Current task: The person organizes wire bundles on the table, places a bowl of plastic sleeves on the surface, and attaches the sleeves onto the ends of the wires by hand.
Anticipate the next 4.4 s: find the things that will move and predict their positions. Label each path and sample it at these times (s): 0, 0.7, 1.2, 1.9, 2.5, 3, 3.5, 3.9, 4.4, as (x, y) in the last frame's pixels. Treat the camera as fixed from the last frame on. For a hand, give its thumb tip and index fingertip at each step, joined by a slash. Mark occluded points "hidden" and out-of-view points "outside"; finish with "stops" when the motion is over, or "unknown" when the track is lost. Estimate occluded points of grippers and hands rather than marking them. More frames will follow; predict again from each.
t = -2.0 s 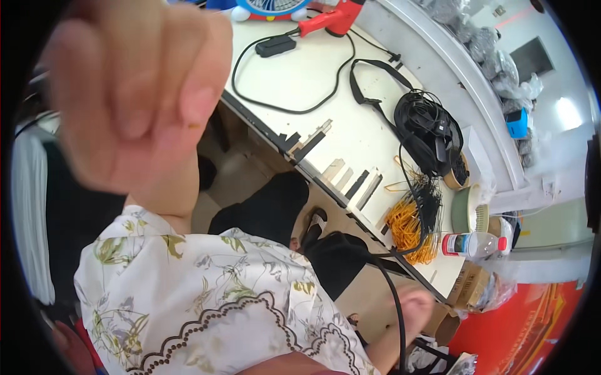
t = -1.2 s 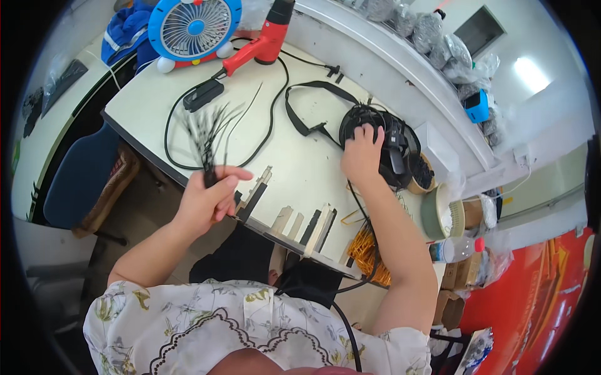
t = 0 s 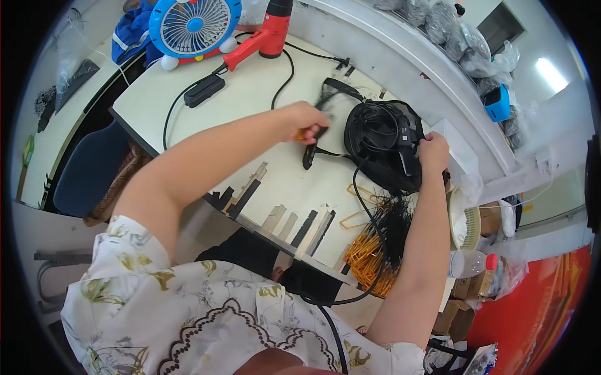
black mesh waist bag: (383, 143) (393, 114) (443, 92) outside (458, 310) (461, 273) (449, 276) (440, 261) (443, 259)
small bundle of black and orange wires: (315, 124) (370, 72) (422, 108) hidden hidden hidden (417, 297) (251, 118) (214, 87)
left hand: (330, 121)/(321, 125) (388, 77)/(378, 79) (507, 8)/(492, 10) unknown
right hand: (423, 140)/(428, 139) (423, 111)/(424, 111) (486, 70)/(489, 60) unknown

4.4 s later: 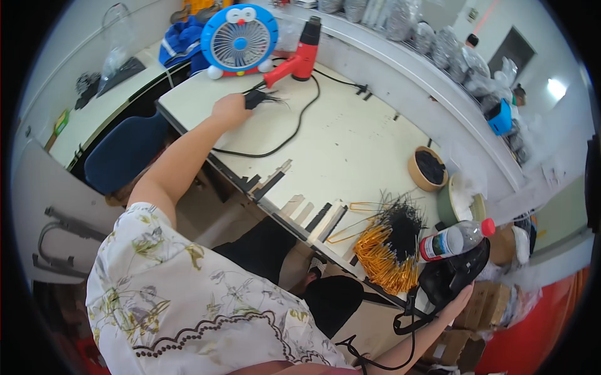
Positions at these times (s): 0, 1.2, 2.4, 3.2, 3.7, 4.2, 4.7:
small bundle of black and orange wires: (254, 98) (253, 110) (233, 133) (231, 173) (204, 163) (302, 157) (269, 130)
small black case: (254, 98) (353, 137) stops
left hand: (248, 110)/(240, 105) (239, 110)/(245, 107) (243, 146)/(247, 136) (242, 181)/(249, 172) (227, 171)/(234, 166) (297, 158)/(311, 148) (282, 130)/(286, 130)
right hand: (470, 286)/(471, 278) (468, 291)/(470, 285) (314, 365)/(317, 361) (447, 279)/(470, 271) (333, 352)/(333, 346) (271, 271)/(274, 274) (283, 266)/(288, 262)

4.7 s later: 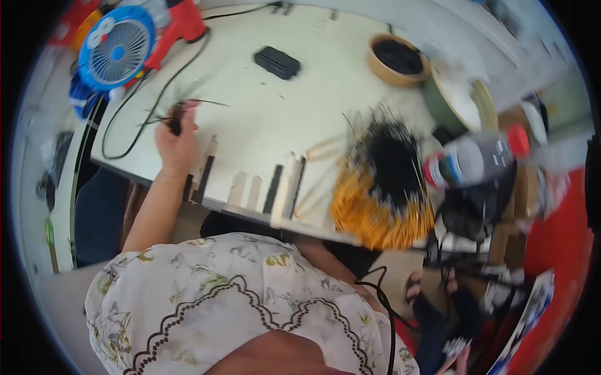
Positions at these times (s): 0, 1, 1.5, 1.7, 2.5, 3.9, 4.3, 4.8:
black mesh waist bag: (479, 199) (479, 199) (479, 199) (479, 199) (473, 179) (480, 155) (478, 131) (473, 131)
small bundle of black and orange wires: (176, 119) (219, 106) (260, 66) (283, 55) (276, 44) (372, 48) (394, 74) (395, 24)
small black case: (277, 63) (277, 63) (277, 63) (283, 64) (282, 49) (276, 47) stops
green basket of white parts: (460, 101) (460, 101) (460, 101) (460, 101) (460, 101) (460, 101) (423, 72) (433, 33)
left hand: (190, 109)/(195, 105) (216, 112)/(216, 104) (251, 77)/(262, 53) (267, 68)/(277, 48) (266, 62)/(266, 47) (367, 55)/(366, 42) (385, 82)/(389, 71) (397, 41)/(401, 23)

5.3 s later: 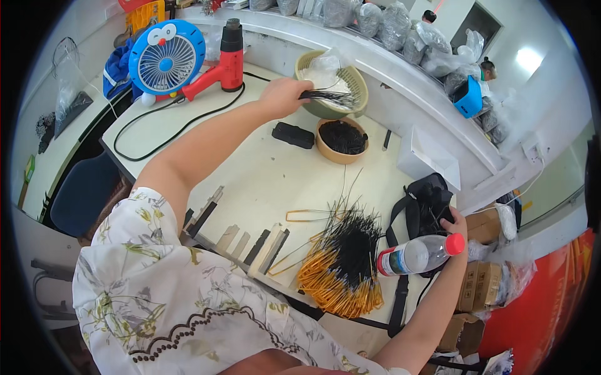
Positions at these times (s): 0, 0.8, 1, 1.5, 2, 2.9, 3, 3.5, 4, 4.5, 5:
small bundle of black and orange wires: (314, 94) (289, 118) (296, 124) (264, 116) (400, 105) (322, 117) (238, 126) (197, 137) (196, 139) stops
small black case: (293, 135) (293, 135) (295, 136) (272, 119) (408, 115) (423, 156) stops
green basket of white parts: (332, 86) (276, 84) stops
water bottle with red cap: (419, 255) (419, 255) (419, 255) (419, 255) (419, 255) (419, 255) (419, 255) (438, 203) (409, 116) (393, 115) (393, 115)
left hand: (307, 100)/(307, 91) (285, 126)/(289, 112) (283, 138)/(281, 132) (261, 131)/(256, 117) (395, 127)/(388, 114) (324, 133)/(314, 125) (236, 140)/(225, 128) (195, 144)/(183, 139) (192, 149)/(182, 141) (199, 151)/(190, 124) (340, 312)/(391, 267)
right hand: (441, 222)/(444, 207) (469, 201)/(471, 192) (507, 201)/(507, 190) (508, 231)/(510, 217) (472, 261)/(477, 248) (458, 275)/(470, 258) (416, 275)/(451, 248) (425, 207)/(443, 191) (399, 116)/(416, 113) (416, 113)/(418, 113) (416, 103)/(411, 104)

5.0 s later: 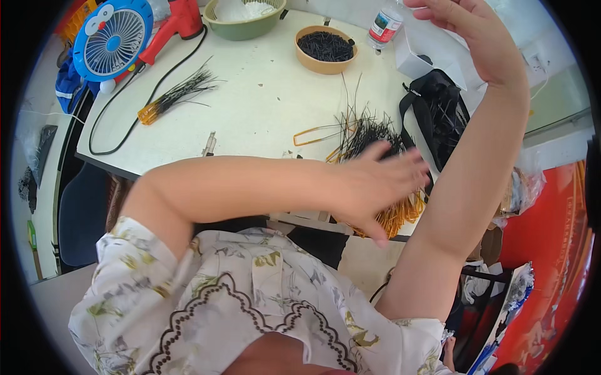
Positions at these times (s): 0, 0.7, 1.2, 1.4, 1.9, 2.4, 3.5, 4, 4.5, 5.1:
large bundle of black and orange wires: (376, 169) (316, 139) (323, 133) (322, 131) (336, 124) (334, 107) (361, 100) (355, 92) (349, 87) (347, 88)
brown bowl of black sleeves: (325, 49) (325, 49) (325, 49) (325, 49) (325, 49) (317, 38) (264, 152) stops
few loose black and orange wires: hidden hidden hidden hidden hidden hidden (327, 116) (314, 106) (315, 106) (299, 83)
left hand: (380, 237)/(424, 177) (367, 173)/(375, 126) (276, 184)/(268, 112) (309, 197)/(290, 136) (275, 123)/(280, 121) (293, 46)/(295, 45) (303, 99)/(304, 95) (286, 88)/(286, 86) (294, 82)/(297, 80) (285, 73)/(283, 68)
right hand: outside (384, 169)/(388, 157) (359, 148)/(379, 109) (336, 143)/(346, 102) (360, 123)/(362, 87) (327, 149)/(320, 102) (372, 146)/(385, 149) (372, 137)/(375, 134) (358, 116)/(367, 107) (358, 120)/(374, 110)

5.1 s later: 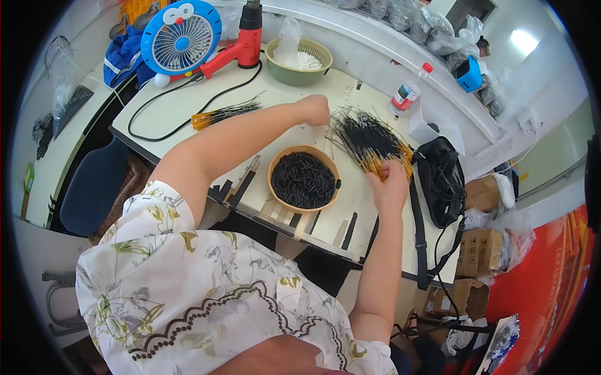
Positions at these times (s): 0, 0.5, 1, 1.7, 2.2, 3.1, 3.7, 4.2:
few loose black and orange wires: (331, 134) (338, 122) (371, 142) (334, 109) (338, 123) (307, 106) (299, 129) (287, 116)
single black and orange wire: hidden hidden hidden hidden (329, 142) (329, 142) (327, 139) (321, 127)
left hand: (321, 123)/(320, 119) (328, 118)/(334, 110) (371, 134)/(370, 138) (338, 105)/(329, 106) (342, 114)/(337, 116) (295, 101)/(299, 105) (288, 123)/(293, 127) (283, 110)/(288, 114)
right hand: (374, 173)/(388, 167) (381, 167)/(387, 162) (388, 144)/(390, 137) (363, 159)/(372, 139) (373, 156)/(385, 142) (373, 157)/(371, 158) (341, 137)/(343, 138) (323, 138)/(328, 136)

